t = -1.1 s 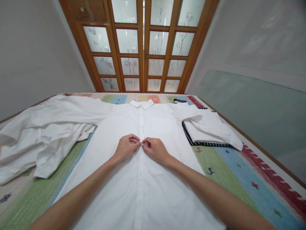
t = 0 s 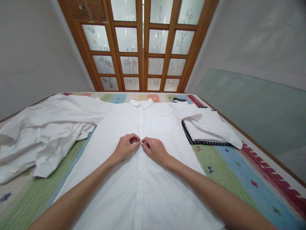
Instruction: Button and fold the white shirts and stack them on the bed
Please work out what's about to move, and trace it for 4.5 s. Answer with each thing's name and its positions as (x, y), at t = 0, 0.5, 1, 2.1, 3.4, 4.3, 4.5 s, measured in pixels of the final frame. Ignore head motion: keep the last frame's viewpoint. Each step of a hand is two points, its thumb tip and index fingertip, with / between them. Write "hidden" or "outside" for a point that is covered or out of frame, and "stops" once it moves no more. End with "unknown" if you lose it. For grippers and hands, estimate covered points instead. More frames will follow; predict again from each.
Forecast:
white collared button-up shirt: (141, 148) (141, 149) (141, 148) (141, 147) (141, 156) (143, 159) (142, 158)
left hand: (140, 143)/(140, 142) (140, 143)/(141, 143) (141, 141)/(139, 143) (138, 141)/(139, 142) (132, 182)/(141, 172) (136, 184)/(144, 174) (137, 182)/(144, 172)
right hand: (144, 145)/(141, 144) (144, 145)/(141, 144) (145, 145)/(142, 144) (144, 144)/(140, 144) outside/(138, 224) outside outside

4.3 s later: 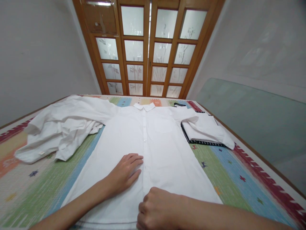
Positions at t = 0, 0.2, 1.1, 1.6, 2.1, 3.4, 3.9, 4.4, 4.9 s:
left hand: (139, 171)/(146, 164) (139, 169)/(146, 162) (141, 166)/(145, 160) (119, 159)/(118, 149) (97, 157)/(97, 150) (91, 168)/(78, 177) unknown
right hand: (141, 225)/(147, 222) outside/(146, 223) (148, 167)/(149, 169) (151, 169)/(152, 173) (152, 167)/(153, 170) stops

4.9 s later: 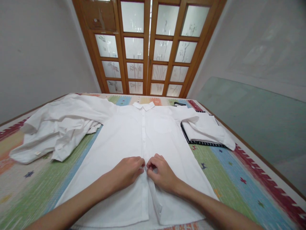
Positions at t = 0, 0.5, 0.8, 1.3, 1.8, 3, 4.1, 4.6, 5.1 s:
left hand: (141, 170)/(144, 169) (144, 168)/(144, 169) (145, 167)/(144, 170) (145, 166)/(144, 169) (146, 166)/(144, 169) (147, 168)/(136, 164) (146, 168)/(139, 167) (144, 167)/(141, 167) (144, 170)/(142, 167)

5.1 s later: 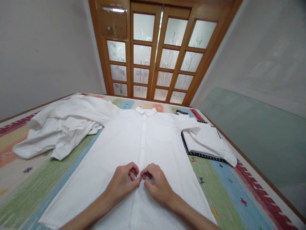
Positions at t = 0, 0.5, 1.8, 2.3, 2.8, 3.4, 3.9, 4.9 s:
left hand: (140, 178)/(138, 175) (141, 179)/(138, 177) (139, 175)/(129, 174) (137, 176)/(132, 175) (136, 170)/(141, 170) (135, 177)/(142, 176) (142, 160)/(144, 149) (144, 143)/(142, 133)
right hand: (148, 182)/(143, 179) (145, 180)/(142, 179) (143, 177)/(142, 178) (145, 175)/(143, 175) (142, 178)/(139, 178) (141, 189)/(141, 191) outside/(122, 224) (139, 130)/(139, 126)

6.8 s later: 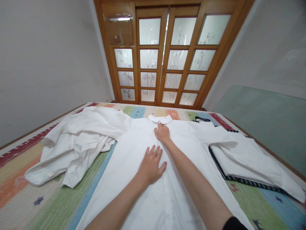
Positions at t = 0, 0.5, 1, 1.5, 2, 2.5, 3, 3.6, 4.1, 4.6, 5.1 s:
left hand: (166, 163)/(163, 150) (166, 163)/(163, 150) (166, 162)/(163, 150) (165, 162)/(162, 150) (165, 161)/(160, 149) (161, 158)/(158, 150) (156, 146)/(154, 137) (151, 150)/(154, 143) stops
right hand: (157, 128)/(158, 124) (155, 129)/(155, 123) (154, 129)/(152, 125) (152, 129)/(152, 125) (150, 129)/(152, 124) (151, 138)/(148, 134) (165, 154)/(164, 144) (179, 148)/(175, 141) (216, 144)/(220, 137) (226, 138)/(232, 130) (218, 127)/(241, 117)

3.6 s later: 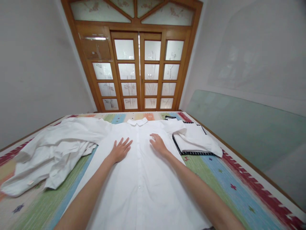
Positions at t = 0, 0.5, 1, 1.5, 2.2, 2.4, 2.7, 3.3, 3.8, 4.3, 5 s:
left hand: (129, 147)/(132, 141) (130, 147)/(132, 141) (130, 147)/(131, 141) (130, 147)/(131, 141) (130, 147)/(131, 141) (130, 147)/(131, 141) (130, 147)/(131, 141) (129, 147)/(128, 138) (127, 145)/(126, 135) (124, 145)/(127, 137) (117, 143)/(110, 134)
right hand: (151, 141)/(149, 136) (175, 132)/(178, 127) (181, 128)/(185, 122) (177, 121)/(188, 112) (155, 138)/(150, 128) (158, 134)/(156, 131) (156, 126)/(156, 127) (139, 129)/(137, 128) (132, 142)/(129, 138) (130, 141)/(127, 142) (124, 144)/(121, 138)

